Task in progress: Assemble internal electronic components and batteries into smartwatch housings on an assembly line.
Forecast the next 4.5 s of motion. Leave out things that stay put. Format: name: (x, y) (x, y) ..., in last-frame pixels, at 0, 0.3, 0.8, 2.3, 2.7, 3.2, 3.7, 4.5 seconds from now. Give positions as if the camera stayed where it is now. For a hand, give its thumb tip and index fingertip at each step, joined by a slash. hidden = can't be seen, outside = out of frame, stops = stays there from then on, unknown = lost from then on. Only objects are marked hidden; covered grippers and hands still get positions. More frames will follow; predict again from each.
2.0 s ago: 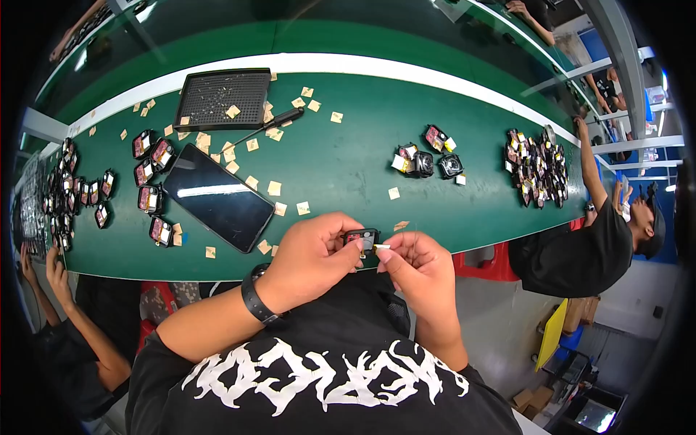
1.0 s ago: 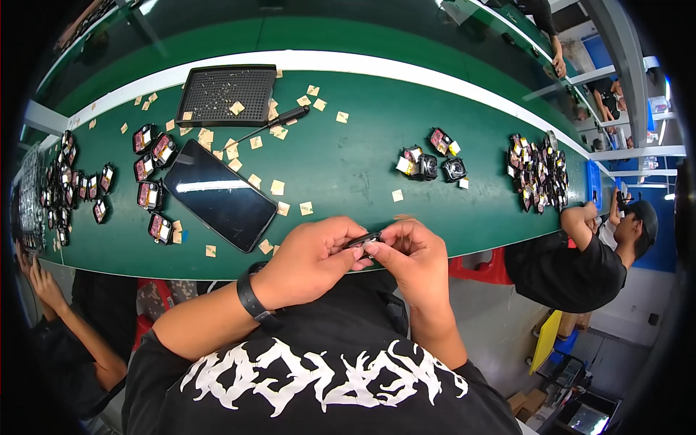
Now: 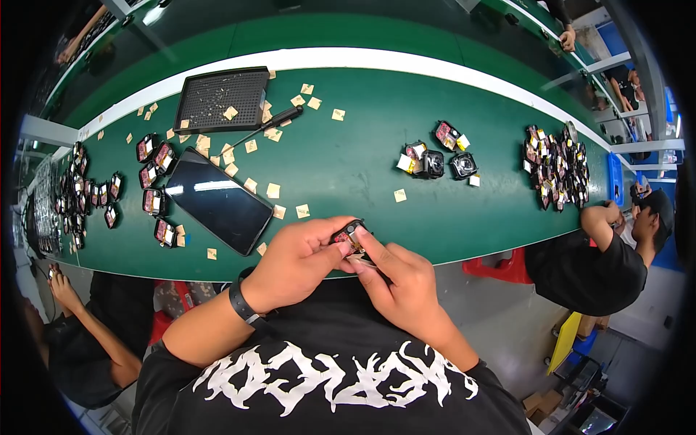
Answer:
black smartwatch housing with battery: (349, 236) (354, 241) (359, 249) (127, 211) (115, 212) stops
black smartwatch housing with battery: (463, 165) (463, 165) (463, 165) (473, 199) (336, 213) (227, 272) (238, 249) (251, 259)
left hand: (349, 244)/(366, 224) (349, 254)/(363, 224) (353, 260)/(365, 235) (127, 213)/(128, 206) (123, 213)/(117, 200) (253, 255)/(284, 241) (261, 252)/(257, 225) (265, 257)/(265, 240)
right hand: (362, 266)/(361, 232) (383, 272)/(381, 240) (456, 238)/(449, 233) (490, 204)/(497, 198) (384, 218)/(398, 214) (309, 273)/(311, 254) (300, 289)/(309, 276) (302, 281)/(318, 277)

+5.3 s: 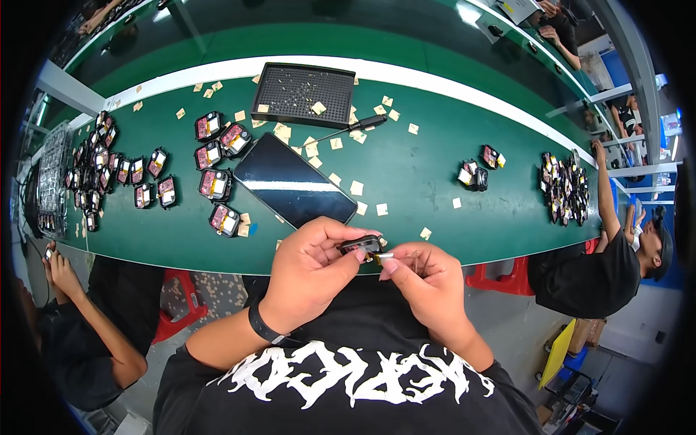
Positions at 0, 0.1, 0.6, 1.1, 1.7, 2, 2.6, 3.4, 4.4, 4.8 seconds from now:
black smartwatch housing with battery: (360, 247) (363, 249) (371, 252) (371, 256) (374, 256) (368, 259) (362, 262) (365, 266) (123, 204) (119, 203)
black smartwatch housing with battery: (481, 179) (481, 179) (481, 179) (481, 179) (481, 179) (481, 179) (481, 179) (481, 179) (480, 178) (468, 198)
left hand: (360, 256)/(360, 239) (361, 257)/(362, 243) (366, 265)/(375, 246) (364, 271)/(371, 249) (365, 268)/(374, 246) (368, 271)/(377, 246) (360, 274)/(371, 253) (352, 282)/(374, 240) (120, 205)/(117, 201) (167, 197)/(161, 181)
right hand: (384, 263)/(384, 256) (387, 265)/(388, 257) (382, 267)/(387, 254) (380, 264)/(384, 248) (384, 258)/(387, 242) (384, 260)/(378, 252) (374, 269)/(376, 258) (384, 283)/(371, 258) (464, 186)/(481, 157) (452, 209)/(468, 190)

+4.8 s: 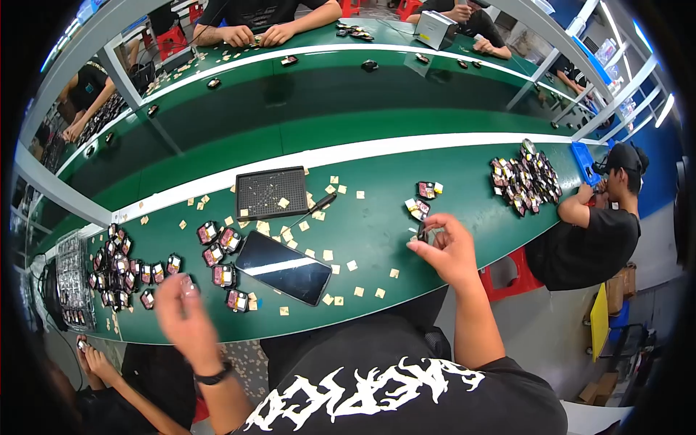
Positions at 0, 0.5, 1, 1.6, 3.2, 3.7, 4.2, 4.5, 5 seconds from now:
black smartwatch housing with battery: (422, 233) (362, 307) (353, 299) (353, 302) (329, 316) (316, 305) (319, 301) (321, 304) (311, 301)
left hand: (189, 288)/(182, 277) (359, 305)/(363, 286) (355, 307)/(342, 274) (350, 309)/(347, 286) (335, 312)/(339, 298) (324, 307)/(327, 296) (324, 310)/(329, 292) (326, 315)/(332, 293) (319, 306)/(323, 288)
right hand: (414, 246)/(423, 225) (375, 285)/(369, 294) (386, 314)/(387, 308) (373, 312)/(377, 307) (356, 321)/(348, 307) (346, 315)/(347, 308) (341, 309)/(340, 302) (343, 304)/(346, 297) (335, 302)/(331, 296)

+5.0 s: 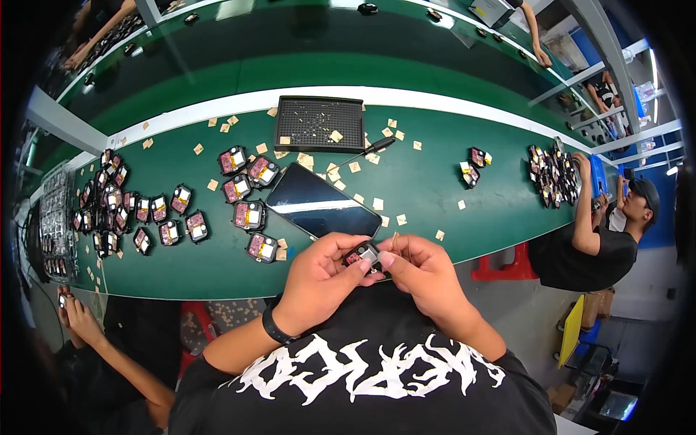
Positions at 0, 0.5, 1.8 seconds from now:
black smartwatch housing with battery: (364, 257) (366, 265) (365, 280)
left hand: (365, 263)/(370, 242) (368, 274)/(374, 249) (340, 293)/(377, 252)
right hand: (384, 260)/(376, 253) (382, 268)/(380, 266) (381, 285)/(383, 280)

